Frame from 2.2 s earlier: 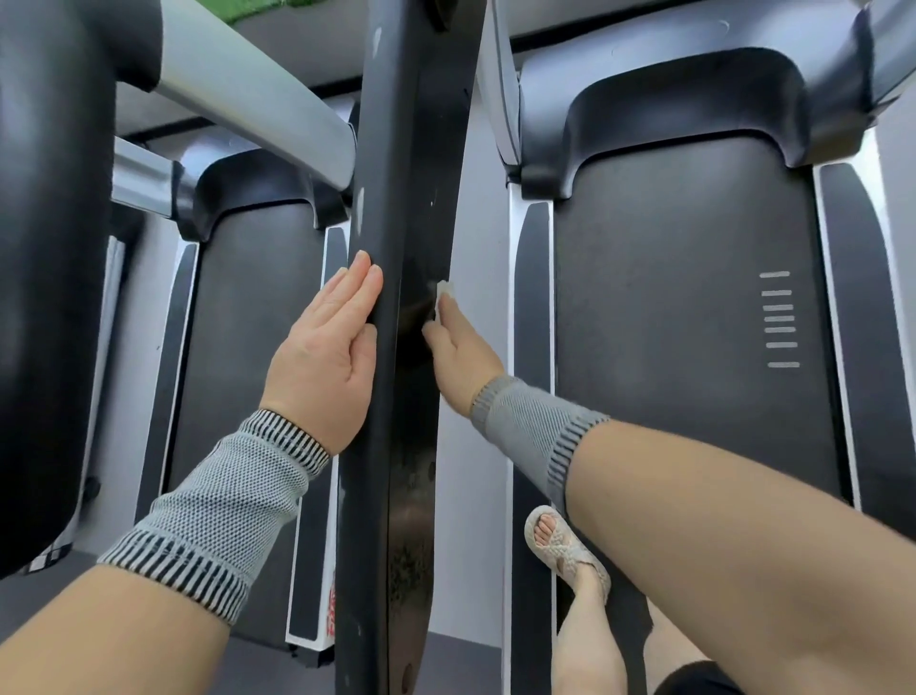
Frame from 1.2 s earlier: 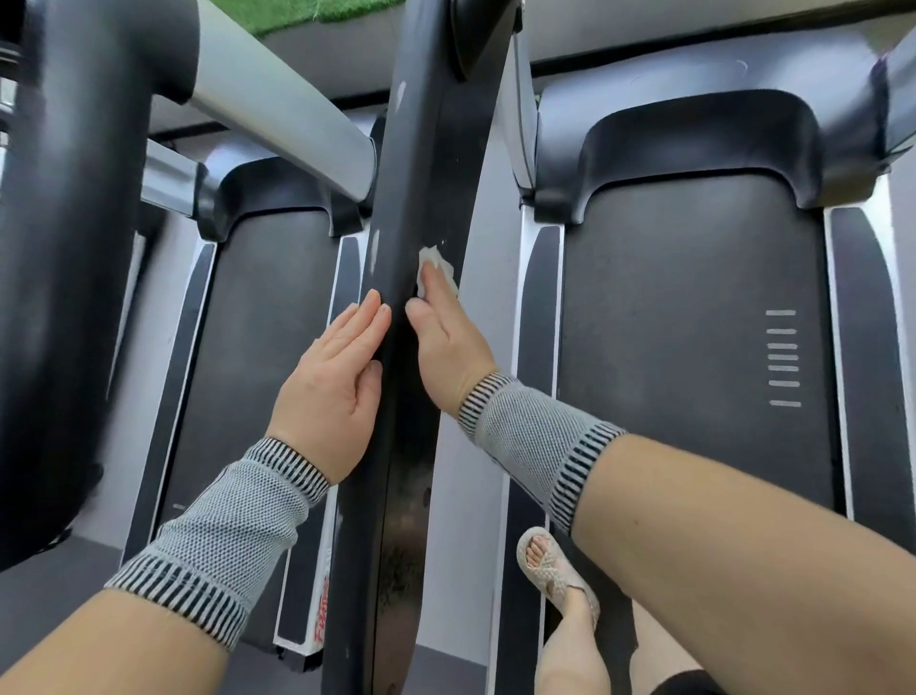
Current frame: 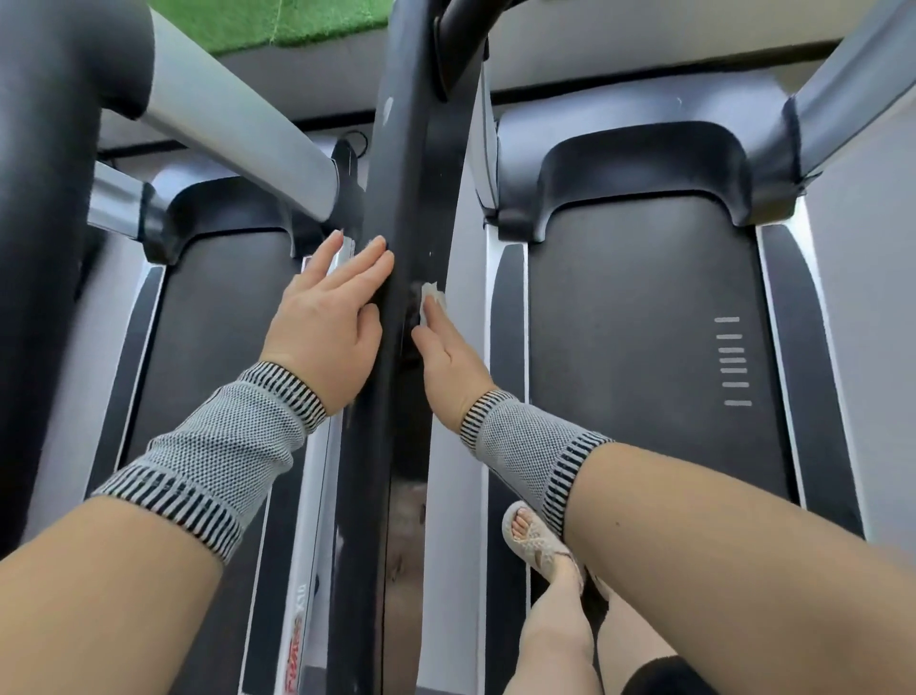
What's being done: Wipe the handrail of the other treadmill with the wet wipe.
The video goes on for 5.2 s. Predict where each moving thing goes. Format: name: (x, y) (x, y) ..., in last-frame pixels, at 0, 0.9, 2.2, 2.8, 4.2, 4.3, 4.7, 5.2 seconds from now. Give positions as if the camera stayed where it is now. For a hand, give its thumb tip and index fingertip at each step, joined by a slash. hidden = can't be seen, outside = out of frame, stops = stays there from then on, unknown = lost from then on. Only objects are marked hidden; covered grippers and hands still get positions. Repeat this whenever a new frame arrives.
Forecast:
white wet wipe: (431, 298) (437, 275) (430, 280) (437, 235) (445, 260) (446, 270) (447, 269) (448, 217)
left hand: (363, 304)/(384, 253) (357, 305)/(382, 251) (359, 308)/(382, 254) (372, 239)/(389, 187) (379, 238)/(394, 180) stops
right hand: (418, 323)/(423, 287) (422, 296)/(419, 274) (406, 316)/(409, 266) (420, 257)/(424, 223) (430, 279)/(435, 253) (432, 285)/(437, 259) (435, 278)/(435, 268) (433, 229)/(441, 212)

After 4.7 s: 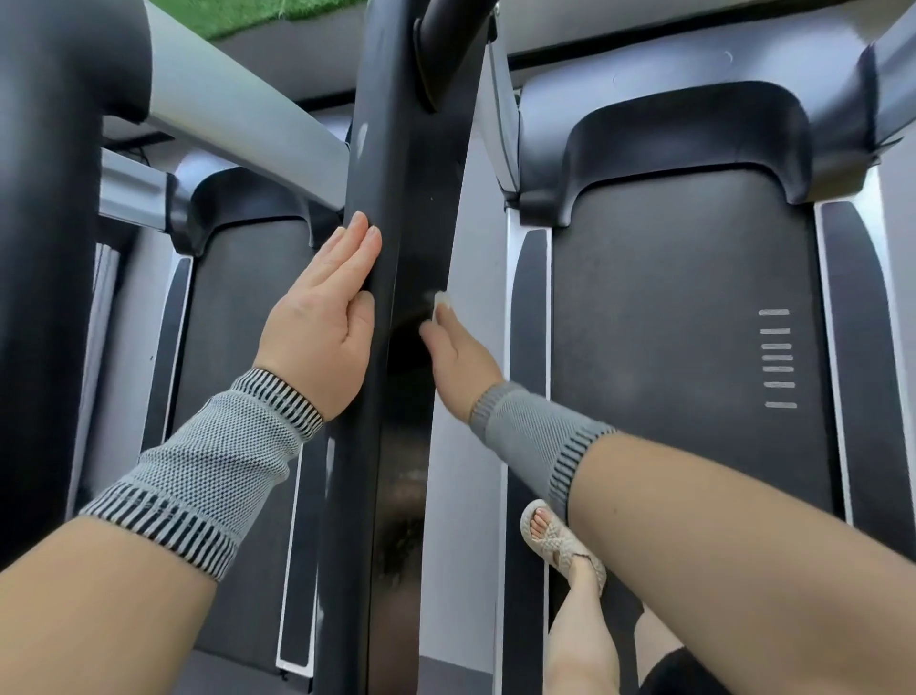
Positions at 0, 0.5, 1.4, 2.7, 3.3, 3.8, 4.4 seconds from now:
white wet wipe: (441, 302) (440, 247) (420, 267) (426, 198) (432, 198) (448, 194) (444, 178)
left hand: (356, 290)/(369, 225) (356, 293)/(371, 228) (344, 290)/(368, 228) (356, 225)/(383, 181) (351, 217)/(382, 179) (363, 183)/(381, 144) (367, 181)/(390, 135)
right hand: (425, 316)/(430, 298) (421, 265)/(434, 238) (396, 318)/(400, 262) (408, 242)/(417, 197) (413, 233)/(420, 189) (434, 208)/(436, 187) (431, 197)/(429, 173)

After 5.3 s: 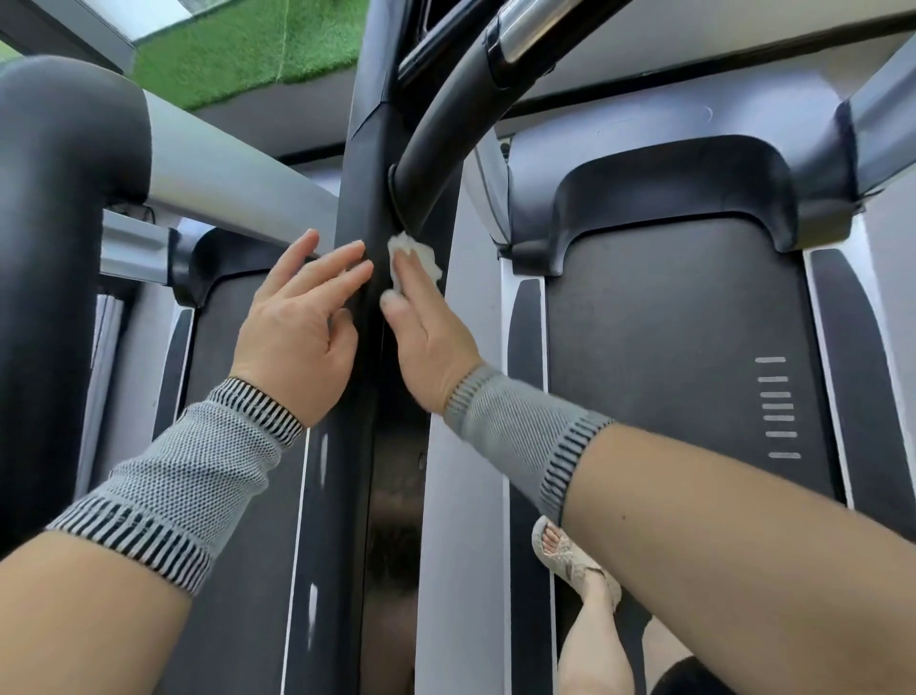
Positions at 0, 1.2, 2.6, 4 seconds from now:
white wet wipe: (414, 258) (441, 195) (404, 290) (309, 228)
left hand: (338, 306)/(361, 260) (352, 234)/(371, 192) (316, 299)/(317, 231) (227, 235)/(236, 234)
right hand: (388, 289)/(397, 238) (443, 208)/(431, 176) (400, 308)/(389, 287) (318, 162)/(318, 175)

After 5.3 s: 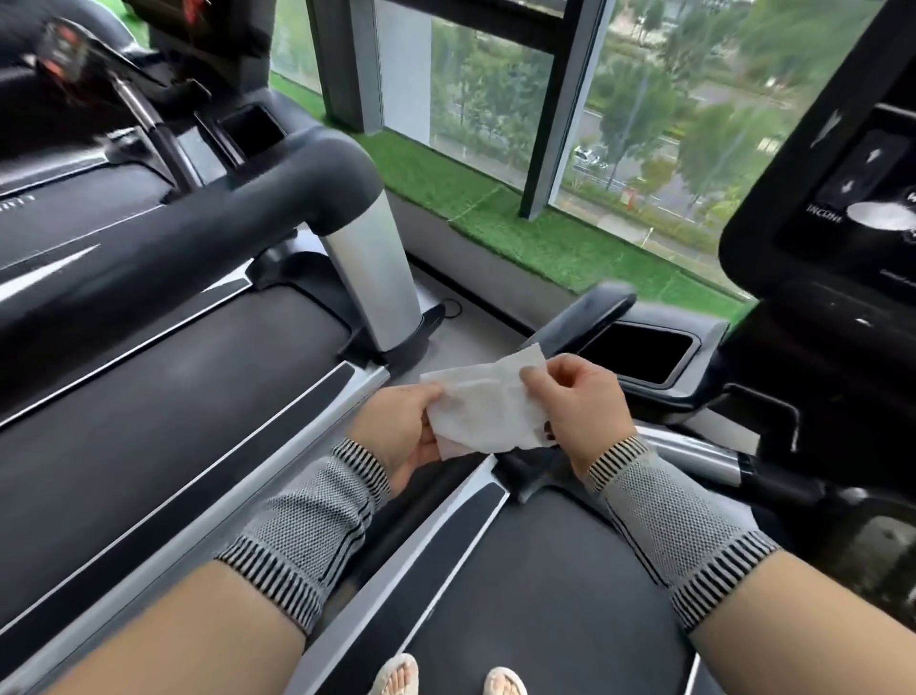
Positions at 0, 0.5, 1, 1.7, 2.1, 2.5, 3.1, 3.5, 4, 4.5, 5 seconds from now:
white wet wipe: (487, 404) (450, 408) (480, 394) (484, 409) (497, 368) (473, 385) (463, 397) (477, 382) (468, 399) (452, 409) (449, 426)
left hand: (439, 387)/(457, 394) (439, 382)/(453, 388) (431, 376)/(433, 373) (468, 387)/(476, 388) (451, 450)/(439, 416) (450, 453)/(438, 419) (449, 450)/(439, 417) (450, 450)/(440, 416) (449, 450)/(439, 417) (449, 451)/(438, 415) (434, 474)/(408, 429)
right hand: (520, 365)/(527, 388) (472, 393)/(479, 384) (485, 379)/(486, 373) (481, 394)/(479, 392) (506, 363)/(498, 359) (478, 382)/(473, 377) (473, 391)/(452, 387) (492, 376)/(473, 375) (487, 399)/(466, 401) (469, 405)/(450, 403) (467, 425)/(452, 428)

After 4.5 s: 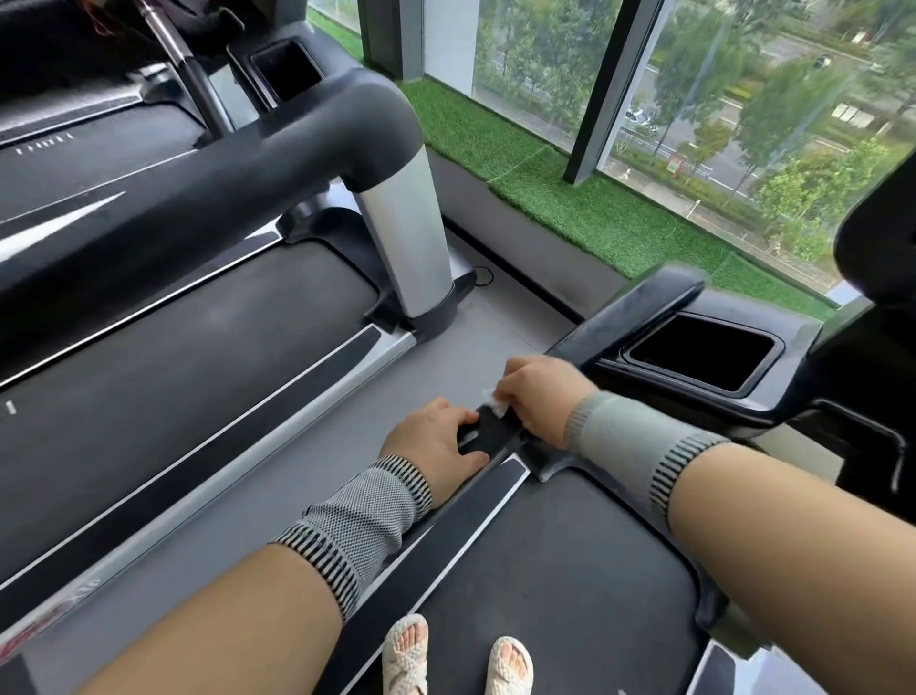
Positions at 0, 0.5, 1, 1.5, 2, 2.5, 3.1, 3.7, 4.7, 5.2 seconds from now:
white wet wipe: (494, 401) (489, 420) (470, 430) (466, 433) (488, 406) (493, 408) (462, 467) (457, 452) (434, 475) (422, 486)
left hand: (489, 448)/(477, 405) (471, 471)/(444, 419) (460, 466)/(441, 439) (468, 572)/(442, 502) (467, 534)/(441, 461) (462, 536)/(439, 463) (459, 540)/(441, 463) (437, 574)/(421, 495) (429, 571)/(416, 489) (406, 606)/(386, 526)
right hand: (513, 399)/(491, 394) (509, 420)/(492, 422) (492, 434)/(474, 429) (491, 430)/(466, 427) (507, 407)/(485, 400) (515, 412)/(490, 403) (490, 471)/(468, 460) (480, 453)/(453, 441) (462, 496)/(448, 494) (475, 514)/(437, 509)

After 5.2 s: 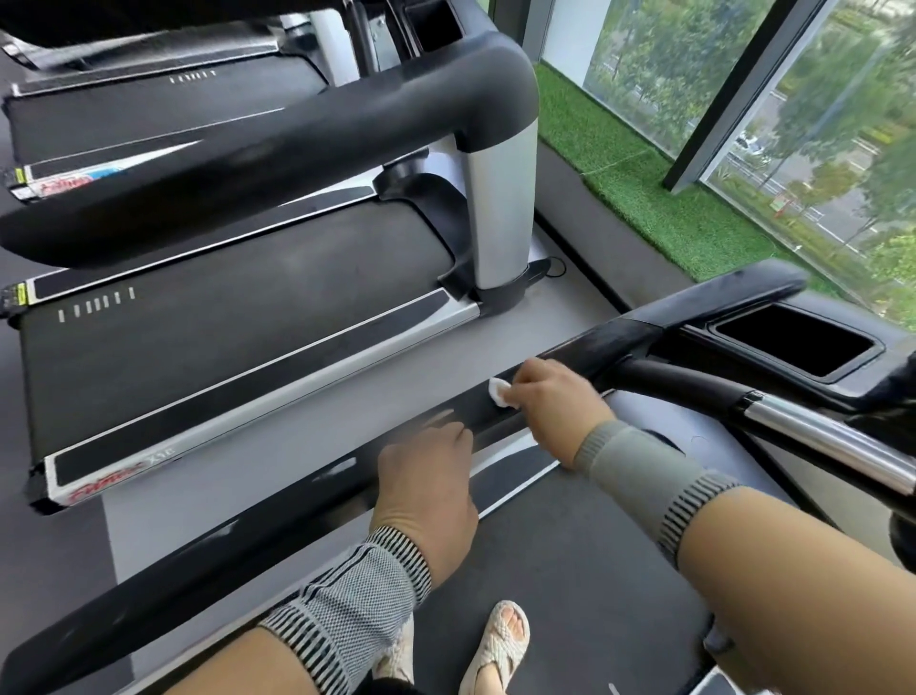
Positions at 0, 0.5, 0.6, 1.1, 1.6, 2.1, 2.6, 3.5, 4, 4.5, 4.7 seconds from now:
white wet wipe: (499, 391) (482, 393) (510, 377) (487, 403) (459, 410) (491, 386) (420, 430) (406, 427) (453, 401) (434, 419) (400, 432)
left hand: (473, 477)/(468, 409) (464, 473)/(467, 409) (464, 474)/(469, 408) (462, 496)/(466, 431) (432, 513)/(435, 453) (403, 501)/(413, 458) (403, 503)/(413, 463) (377, 508)/(380, 461) (375, 474)/(382, 431) (372, 479)/(377, 433) (358, 479)/(346, 424)
right hand: (542, 427)/(509, 413) (504, 400)/(476, 387) (529, 379)/(506, 363) (504, 414)/(489, 400) (482, 420)/(455, 401) (501, 390)/(488, 380) (441, 437)/(418, 425) (417, 441)/(414, 430) (461, 409)/(451, 398) (454, 425)/(433, 416) (410, 445)/(400, 437)

